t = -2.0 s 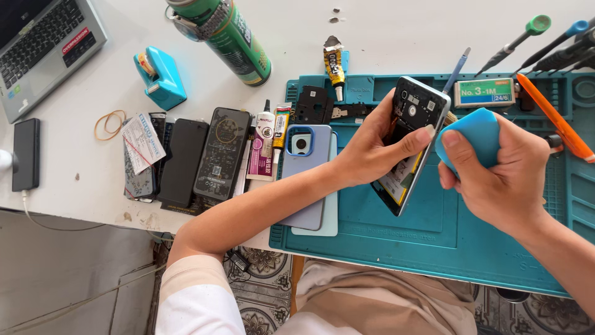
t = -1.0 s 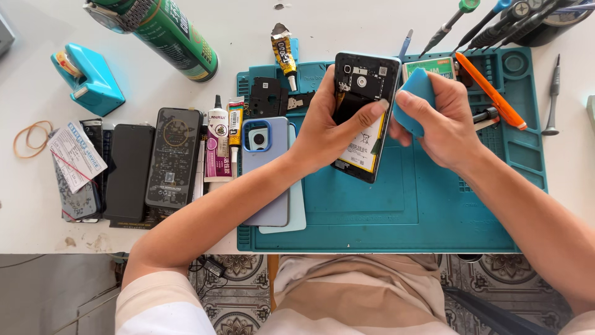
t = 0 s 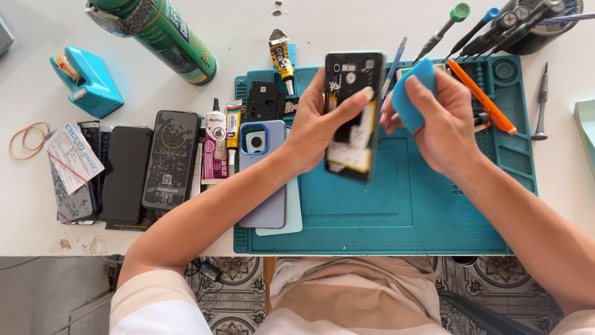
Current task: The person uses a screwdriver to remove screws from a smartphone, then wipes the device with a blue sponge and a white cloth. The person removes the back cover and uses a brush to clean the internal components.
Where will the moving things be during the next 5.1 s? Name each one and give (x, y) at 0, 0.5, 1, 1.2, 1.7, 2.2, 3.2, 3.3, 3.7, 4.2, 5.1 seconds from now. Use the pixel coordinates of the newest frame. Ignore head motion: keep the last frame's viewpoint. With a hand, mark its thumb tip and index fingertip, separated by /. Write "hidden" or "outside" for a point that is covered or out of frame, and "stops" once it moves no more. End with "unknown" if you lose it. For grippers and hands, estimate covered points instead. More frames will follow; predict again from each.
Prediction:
opened smartphone with exposed internals: (352, 116) (352, 134) (357, 136) (357, 136) (359, 138) (361, 140) (354, 139) (352, 138) (355, 143) (346, 147) (353, 144)
blue plastic pry card: (415, 95) (407, 111) (413, 112) (413, 113) (416, 110) (418, 112) (411, 120) (407, 124) (387, 140) (383, 139) (394, 142)
left hand: (362, 100)/(356, 79) (365, 103)/(369, 97) (370, 111)/(374, 102) (372, 111)/(374, 102) (373, 114)/(374, 99) (372, 115)/(373, 100) (367, 113)/(366, 99) (364, 112)/(365, 96) (358, 106)/(372, 109) (348, 93)/(377, 132) (350, 110)/(364, 93)
right hand: (413, 82)/(401, 91) (399, 106)/(393, 109) (404, 105)/(400, 111) (404, 106)/(400, 112) (406, 104)/(405, 113) (403, 110)/(406, 119) (394, 120)/(401, 126) (390, 126)/(398, 128) (374, 142)/(381, 142) (380, 133)/(374, 139) (381, 142)/(384, 142)

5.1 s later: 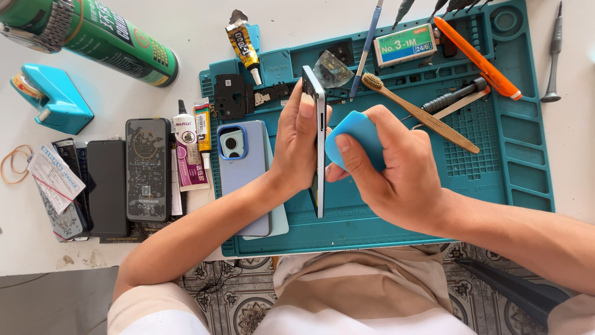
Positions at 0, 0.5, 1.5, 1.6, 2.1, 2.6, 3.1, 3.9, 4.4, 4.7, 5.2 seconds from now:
opened smartphone with exposed internals: (319, 141) (323, 140) (332, 137) (332, 134) (329, 128) (339, 129) (338, 130) (338, 129) (338, 131) (314, 140) (317, 143)
blue plastic pry card: (355, 141) (358, 137) (369, 95) (357, 69) (364, 65) (374, 66) (374, 67) (374, 67) (373, 70) (371, 89) (368, 106)
left hand: (305, 106)/(328, 80) (314, 101)/(331, 81) (325, 99)/(322, 101) (325, 102)/(322, 101) (335, 107)/(320, 86) (354, 124)/(324, 82) (354, 125)/(322, 80) (353, 124)/(324, 87) (359, 131)/(329, 95) (322, 97)/(330, 96) (323, 99)/(335, 101)
right hand: (338, 143)/(345, 141) (342, 135)/(353, 140) (349, 92)/(356, 99) (340, 87)/(347, 101) (350, 72)/(346, 80) (357, 70)/(358, 83) (355, 69)/(356, 83) (355, 75)/(354, 81) (355, 76)/(353, 86) (360, 83)/(362, 88) (352, 108)/(355, 106)

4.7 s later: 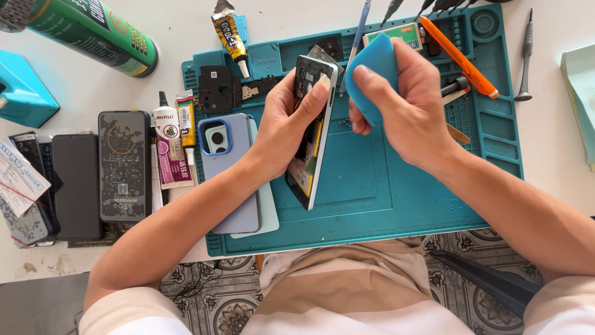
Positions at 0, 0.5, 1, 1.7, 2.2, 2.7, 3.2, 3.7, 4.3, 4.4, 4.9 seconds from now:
opened smartphone with exposed internals: (311, 131) (314, 134) (314, 133) (320, 143) (328, 141) (320, 135) (335, 137) (362, 138) (347, 134) (344, 133) (350, 141)
blue plastic pry card: (372, 78) (369, 95) (367, 100) (374, 106) (385, 89) (371, 91) (403, 83) (419, 75) (424, 78) (421, 82) (413, 100)
left hand: (321, 87)/(328, 87) (323, 88)/(332, 92) (322, 92)/(325, 86) (330, 103)/(332, 95) (339, 102)/(335, 95) (329, 91)/(328, 86) (370, 156)/(336, 102) (394, 168)/(363, 94) (383, 163)/(342, 101) (379, 161)/(338, 98) (384, 170)/(346, 102)
right hand: (361, 72)/(362, 78) (353, 97)/(355, 95) (347, 102)/(355, 104) (351, 108)/(363, 108) (366, 84)/(368, 90) (359, 81)/(360, 97) (379, 84)/(396, 97) (400, 79)/(402, 89) (400, 89)/(405, 94) (398, 91)/(403, 96) (391, 107)/(409, 118)

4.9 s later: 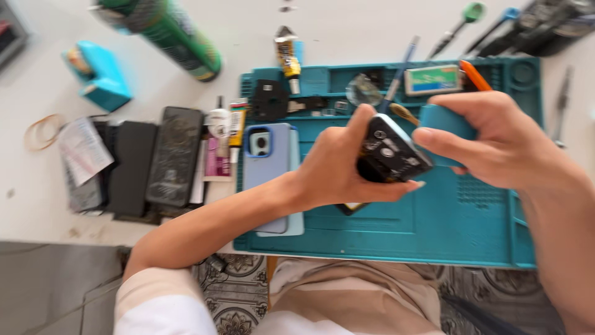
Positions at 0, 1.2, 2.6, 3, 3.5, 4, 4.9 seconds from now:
opened smartphone with exposed internals: (383, 162) (371, 154) (344, 154) (345, 156) (314, 143) (314, 142) (334, 127)
blue plastic pry card: (445, 134) (439, 96) (389, 143) (392, 143) (444, 116) (428, 112) (385, 135)
left hand: (411, 192)/(384, 127) (406, 175)/(365, 120) (353, 117)/(362, 116) (355, 121)/(363, 117) (300, 84)/(332, 108) (303, 85)/(332, 109) (339, 91)/(343, 94)
right hand: (424, 138)/(439, 150) (409, 103)/(422, 103) (383, 143)/(384, 139) (385, 143)/(385, 142) (440, 113)/(454, 103) (415, 111)/(434, 90) (374, 151)/(355, 126)

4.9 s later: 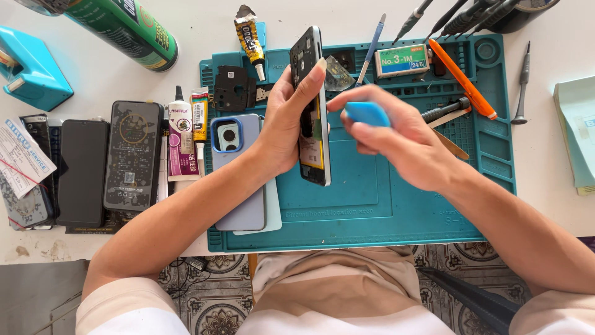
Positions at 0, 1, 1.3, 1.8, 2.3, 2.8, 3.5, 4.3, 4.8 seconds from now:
opened smartphone with exposed internals: (312, 110) (316, 119) (315, 119) (311, 116) (323, 129) (327, 130) (329, 137) stops
blue plastic pry card: (366, 115) (358, 124) (356, 131) (351, 89) (376, 128) (382, 129) (382, 133) (387, 127) (384, 132)
left hand: (316, 69)/(319, 74) (328, 84)/(329, 72) (327, 84)/(328, 73) (315, 76)/(324, 77) (334, 111)/(328, 80) (340, 117)/(333, 86) (338, 123)/(337, 87) (345, 122)/(341, 89) (345, 121)/(340, 89)
right hand: (357, 132)/(334, 107) (357, 129)/(374, 105) (348, 137)/(352, 121) (373, 124)/(359, 84) (361, 130)/(359, 124) (362, 132)/(367, 130) (366, 135)/(367, 136) (368, 127)/(375, 135) (366, 129)/(371, 137)

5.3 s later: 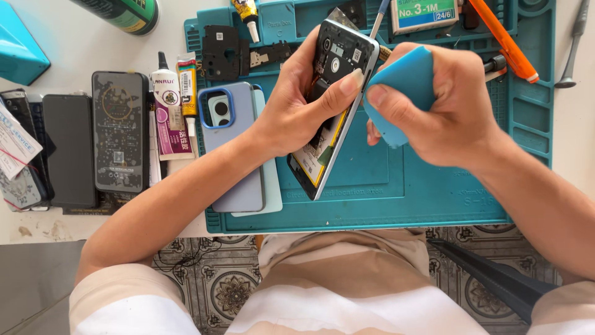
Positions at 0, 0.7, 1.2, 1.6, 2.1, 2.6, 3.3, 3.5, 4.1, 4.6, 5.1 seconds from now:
opened smartphone with exposed internals: (332, 110) (331, 113) (325, 74) (326, 68) (329, 64) (333, 46) (338, 57) (339, 59) (339, 60) (340, 62) (336, 56)
blue plastic pry card: (400, 94) (399, 98) (391, 42) (394, 42) (399, 38) (403, 48) (378, 82) (378, 86) (382, 85) (381, 83) (385, 76)
left hand: (352, 84)/(353, 55) (355, 89)/(353, 54) (329, 47)/(312, 48) (332, 40)/(310, 43) (340, 38)/(315, 35) (331, 45)/(346, 52) (325, 63)/(352, 54) (329, 64)/(351, 54) (330, 68)/(346, 59) (332, 65)/(349, 60) (343, 60)/(342, 58)
right hand: (372, 93)/(380, 103) (375, 99)/(379, 106) (371, 40)/(357, 16) (376, 49)/(364, 31) (376, 57)/(372, 29) (381, 44)/(379, 32) (358, 84)/(353, 77) (362, 85)/(357, 79) (362, 84)/(363, 81) (361, 84)/(361, 84) (365, 73)/(367, 75)

